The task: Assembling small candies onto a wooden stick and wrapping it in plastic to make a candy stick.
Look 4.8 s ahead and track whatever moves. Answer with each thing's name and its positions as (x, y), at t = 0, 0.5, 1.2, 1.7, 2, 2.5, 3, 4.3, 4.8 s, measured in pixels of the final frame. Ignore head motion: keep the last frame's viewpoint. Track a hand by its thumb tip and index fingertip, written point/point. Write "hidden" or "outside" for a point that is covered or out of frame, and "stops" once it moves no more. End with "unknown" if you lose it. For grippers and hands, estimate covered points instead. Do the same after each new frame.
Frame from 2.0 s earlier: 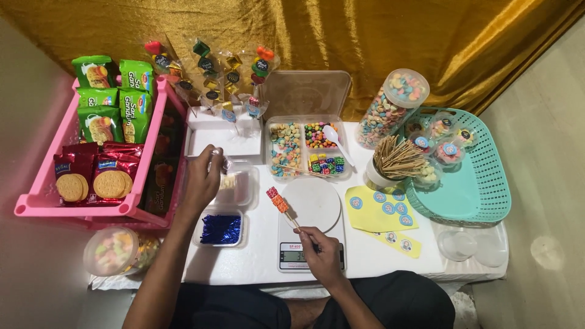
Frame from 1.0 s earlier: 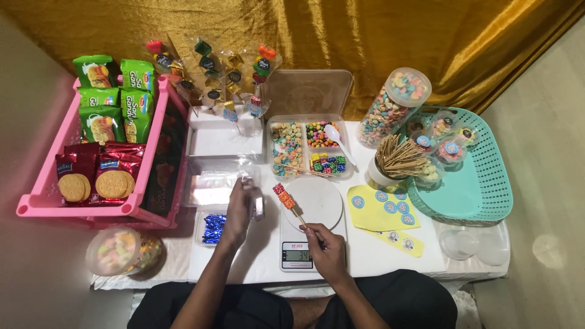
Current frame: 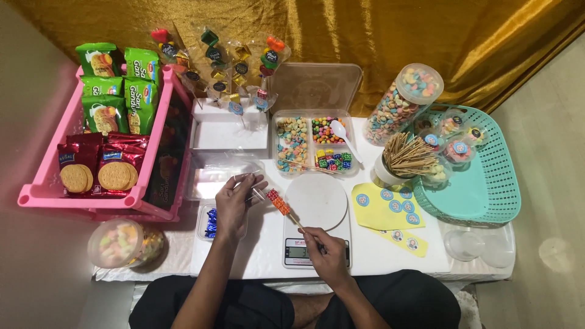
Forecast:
wooden stick with red and orange dice candies: (286, 211) (286, 211) (286, 211) (294, 201) (291, 198) (297, 193) (297, 193) (291, 196) (293, 196)
small clear plastic bag: (251, 183) (250, 180) (257, 185) (287, 190) (284, 188) (295, 190) (296, 191) (291, 196) (293, 196)
left hand: (250, 179)/(252, 175) (252, 180)/(255, 176) (260, 183)/(263, 179) (295, 208)/(300, 199) (292, 203)/(297, 195) (300, 211)/(304, 205) (300, 212)/(304, 204) (289, 201)/(294, 194) (295, 204)/(300, 202)

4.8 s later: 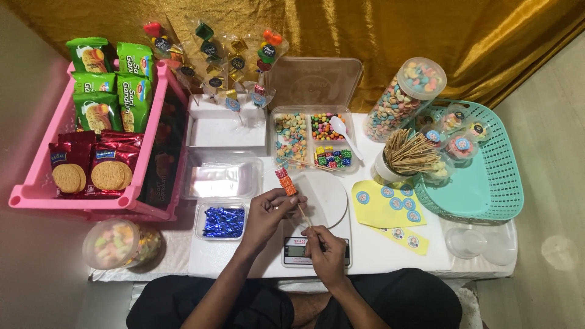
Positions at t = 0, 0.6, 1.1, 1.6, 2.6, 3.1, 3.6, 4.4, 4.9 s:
wooden stick with red and orange dice candies: (292, 192) (288, 192) (307, 207) (311, 212) (312, 214) (314, 215) (315, 217) (324, 211) (321, 212)
small clear plastic bag: (292, 192) (290, 194) (308, 205) (311, 209) (312, 211) (315, 211) (317, 213) (323, 209) (321, 209)
left hand: (294, 200)/(299, 197) (290, 199)/(295, 195) (308, 215)/(311, 213) (310, 220)/(313, 216) (311, 222)/(312, 218) (312, 224)/(312, 218) (311, 225)/(311, 219) (310, 219)/(312, 213) (318, 225)/(321, 220)
right hand: (308, 233)/(302, 236) (306, 233)/(301, 234) (320, 227)/(322, 216) (318, 227)/(319, 212) (315, 230)/(314, 223) (316, 231)/(314, 223) (314, 232)/(311, 223) (321, 224)/(323, 213) (320, 226)/(320, 214)

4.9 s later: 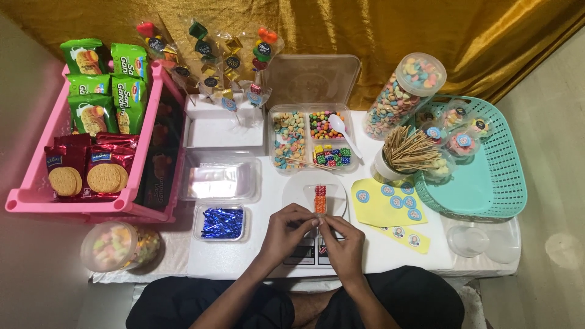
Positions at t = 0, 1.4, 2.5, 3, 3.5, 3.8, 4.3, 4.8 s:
wooden stick with red and orange dice candies: (320, 211) (319, 228) (302, 202) (313, 211) (311, 215) (309, 213) (303, 205) (300, 204)
small clear plastic bag: (320, 208) (321, 224) (304, 202) (313, 208) (310, 211) (309, 211) (304, 205) (302, 204)
left hand: (317, 224)/(320, 219) (315, 239)/(321, 237) (305, 210)/(312, 209) (314, 221)/(319, 218) (316, 227)/(319, 222) (314, 224)/(318, 222) (308, 214)/(314, 212) (306, 213)/(311, 210)
right hand: (319, 225)/(318, 213) (318, 240)/(322, 243) (324, 223)/(328, 215) (318, 227)/(319, 216) (319, 230)/(316, 221) (318, 233)/(315, 220) (319, 232)/(310, 221) (317, 231)/(316, 219)

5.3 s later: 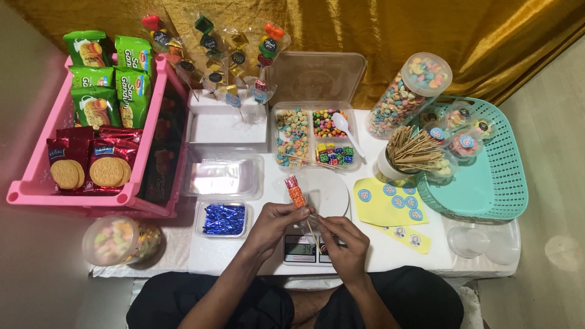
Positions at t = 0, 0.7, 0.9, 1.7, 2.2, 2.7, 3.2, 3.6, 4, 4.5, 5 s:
right hand: (319, 229)/(319, 218) (315, 231)/(313, 234) (321, 227)/(322, 224) (321, 233)/(311, 223) (306, 234)/(317, 219) (308, 230)/(312, 231) (310, 230)/(310, 221) (314, 236)/(309, 224) (313, 234)/(309, 223) (326, 239)/(315, 238) (312, 244)/(302, 249)

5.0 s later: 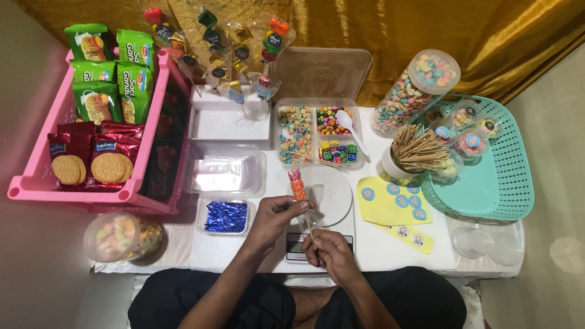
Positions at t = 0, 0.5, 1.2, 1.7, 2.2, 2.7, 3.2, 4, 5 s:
wooden stick with red and orange dice candies: (302, 198) (305, 198) (304, 205) (302, 204) (313, 212) stops
small clear plastic bag: (303, 198) (306, 198) (304, 203) (303, 202) (312, 208) stops
left hand: (306, 207)/(309, 208) (309, 209)/(313, 207) (306, 218)/(312, 215) (306, 216)/(306, 219) (317, 223)/(315, 223) (318, 222)/(317, 226) (320, 226)/(320, 229) (319, 223)/(317, 224) (320, 222)/(321, 227)
right hand: (316, 243)/(305, 247) (309, 240)/(300, 248) (308, 247)/(306, 257) (321, 233)/(314, 238) (317, 232)/(323, 225) (314, 234)/(318, 239) (323, 233)/(311, 217) (318, 232)/(320, 229) (325, 225)/(322, 221)

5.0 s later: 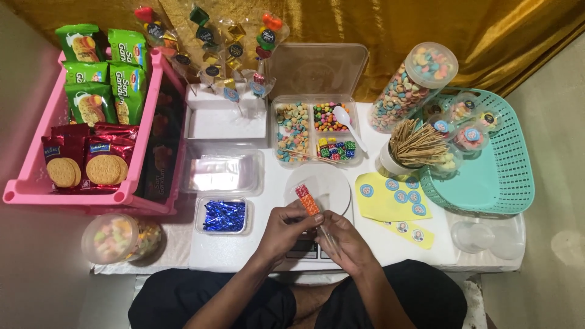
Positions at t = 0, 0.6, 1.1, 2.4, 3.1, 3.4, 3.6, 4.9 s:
wooden stick with red and orange dice candies: (314, 211) (317, 214) (314, 213) (307, 207) (311, 214) (314, 224) (314, 226) (313, 215)
small clear plastic bag: (312, 207) (316, 210) (314, 210) (308, 207) (312, 212) (314, 222) (315, 223) (313, 212)
left hand: (320, 220)/(321, 224) (321, 221)/(318, 220) (314, 219)/(312, 214) (312, 214)/(307, 217) (314, 222)/(305, 226) (318, 234)/(311, 230) (318, 236)/(311, 231) (314, 221)/(305, 226)
right hand: (325, 222)/(322, 218) (320, 230)/(324, 226) (315, 231)/(328, 220) (314, 231)/(317, 227) (317, 236)/(320, 232) (313, 246)/(310, 244) (311, 248)/(312, 248) (313, 238)/(317, 239)

